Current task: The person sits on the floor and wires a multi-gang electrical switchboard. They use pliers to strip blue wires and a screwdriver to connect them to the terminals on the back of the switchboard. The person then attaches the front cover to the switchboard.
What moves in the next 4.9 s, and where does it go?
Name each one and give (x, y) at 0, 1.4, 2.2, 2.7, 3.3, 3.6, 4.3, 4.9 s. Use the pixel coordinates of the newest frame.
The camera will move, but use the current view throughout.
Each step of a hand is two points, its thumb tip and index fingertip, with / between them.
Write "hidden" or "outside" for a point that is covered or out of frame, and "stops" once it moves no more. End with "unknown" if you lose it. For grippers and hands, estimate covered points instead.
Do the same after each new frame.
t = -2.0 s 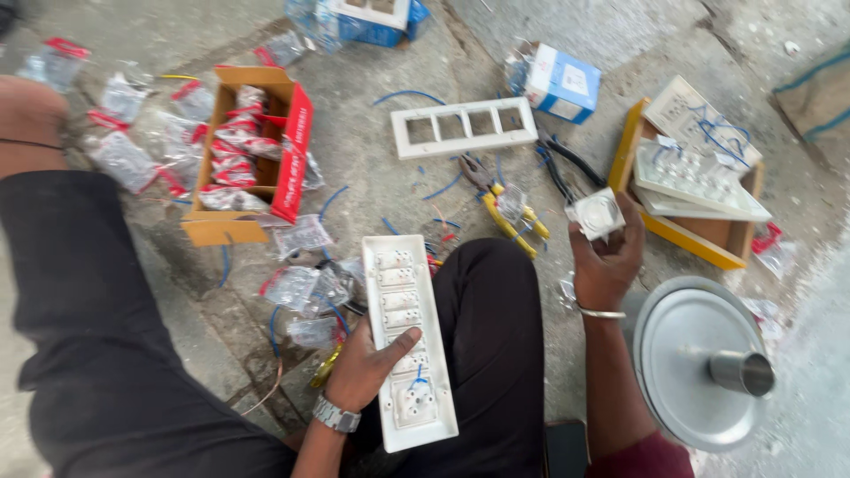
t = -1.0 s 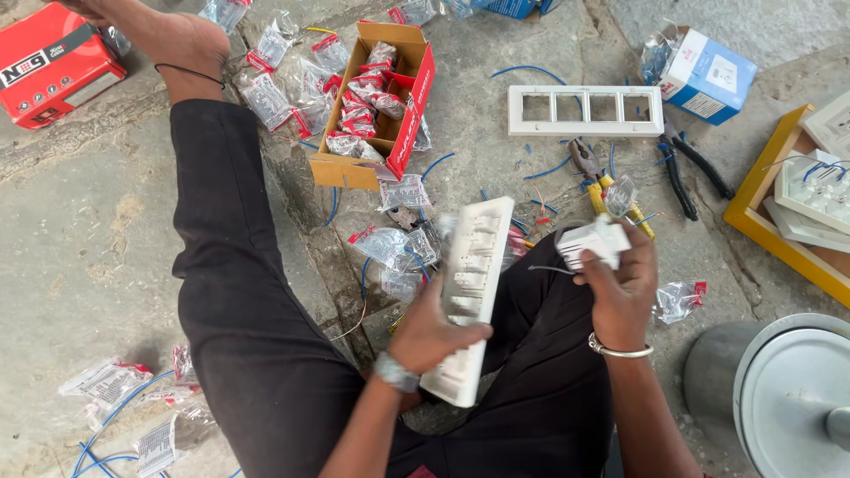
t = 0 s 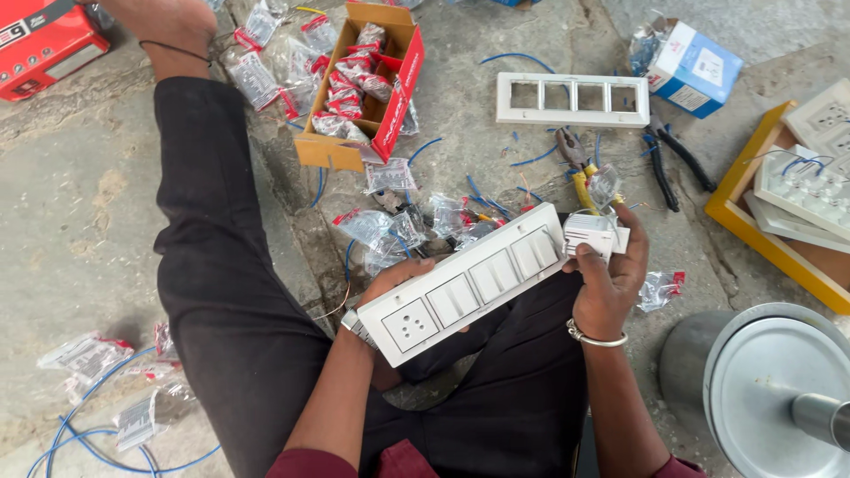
white multi-gang switchboard: (466, 284) (441, 287) (416, 250) (419, 252) (419, 252) (419, 252) (451, 276) outside
small white fan regulator module: (594, 236) (526, 245) (496, 238) (457, 278) (503, 291) (507, 312) (357, 341) outside
left hand: (427, 259)/(449, 269) (453, 295)/(427, 233) (444, 265)/(421, 211) (470, 279)/(464, 260) (520, 306)/(503, 275) (527, 334)/(509, 297) (378, 344)/(359, 308) outside
right hand: (585, 247)/(620, 207) (513, 261)/(534, 226) (479, 257)/(506, 216) (724, 152)/(728, 155) (722, 163)/(721, 163) (519, 212)/(494, 207) (546, 231)/(521, 222) (434, 382)/(417, 375)

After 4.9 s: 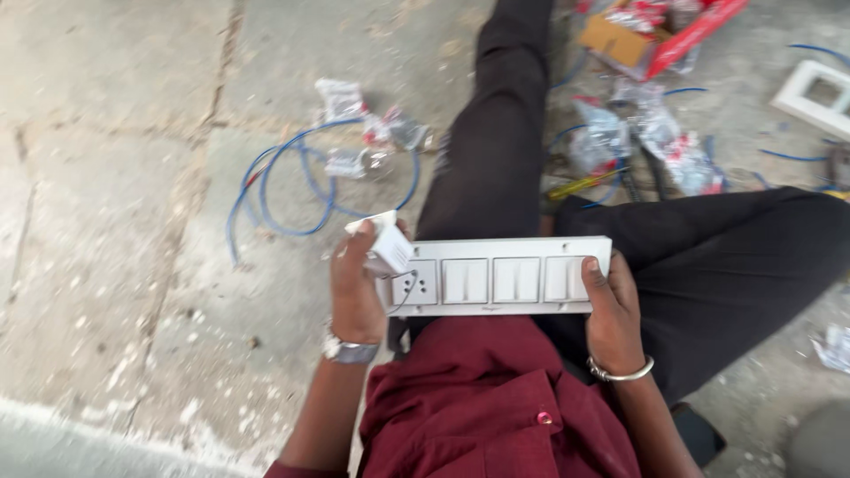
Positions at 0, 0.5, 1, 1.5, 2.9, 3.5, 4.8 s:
white multi-gang switchboard: (494, 276) (467, 279) (456, 280) (446, 284) (376, 230) (464, 260) (469, 260)
small white fan regulator module: (381, 243) (358, 256) (401, 278) (514, 348) (627, 164) (617, 165) (610, 170)
left hand: (361, 229)/(393, 226) (349, 241)/(372, 235) (417, 288)/(395, 258) (532, 371)/(517, 315) (353, 290)/(384, 191) (427, 260)/(438, 211) (471, 280)/(458, 233)
right hand: (592, 259)/(573, 255) (574, 257)/(551, 240) (558, 271)/(548, 239) (583, 288)/(571, 278) (617, 165)/(633, 160) (606, 169)/(629, 155) (596, 177)/(620, 162)

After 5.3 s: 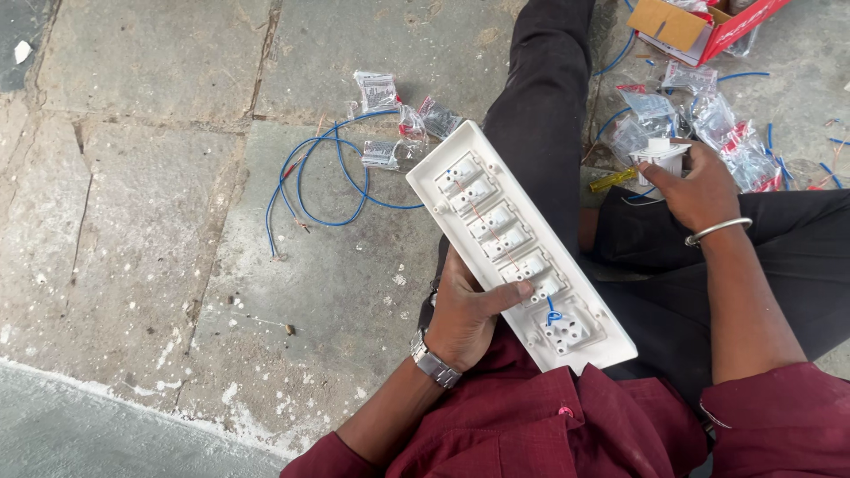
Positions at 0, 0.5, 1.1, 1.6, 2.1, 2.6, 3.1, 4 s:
white multi-gang switchboard: (519, 250) (507, 256) (501, 255) (513, 253) (498, 257) (500, 257) (498, 268) (499, 269)
small white fan regulator module: (660, 161) (658, 163) (652, 165) (651, 167) (653, 169) (652, 170) (650, 173) (644, 178)
left hand: (529, 290)/(498, 224) (518, 283)/(466, 220) (507, 284)/(455, 214) (504, 297)/(466, 214) (508, 280)/(425, 222) (530, 362)/(514, 261) (537, 350)/(515, 267) (530, 340)/(517, 242)
right hand: (642, 168)/(671, 155) (640, 169)/(669, 151) (636, 174)/(666, 152) (635, 176)/(662, 153) (637, 179)/(664, 155) (637, 181)/(664, 159) (633, 184)/(661, 160) (629, 189)/(656, 169)

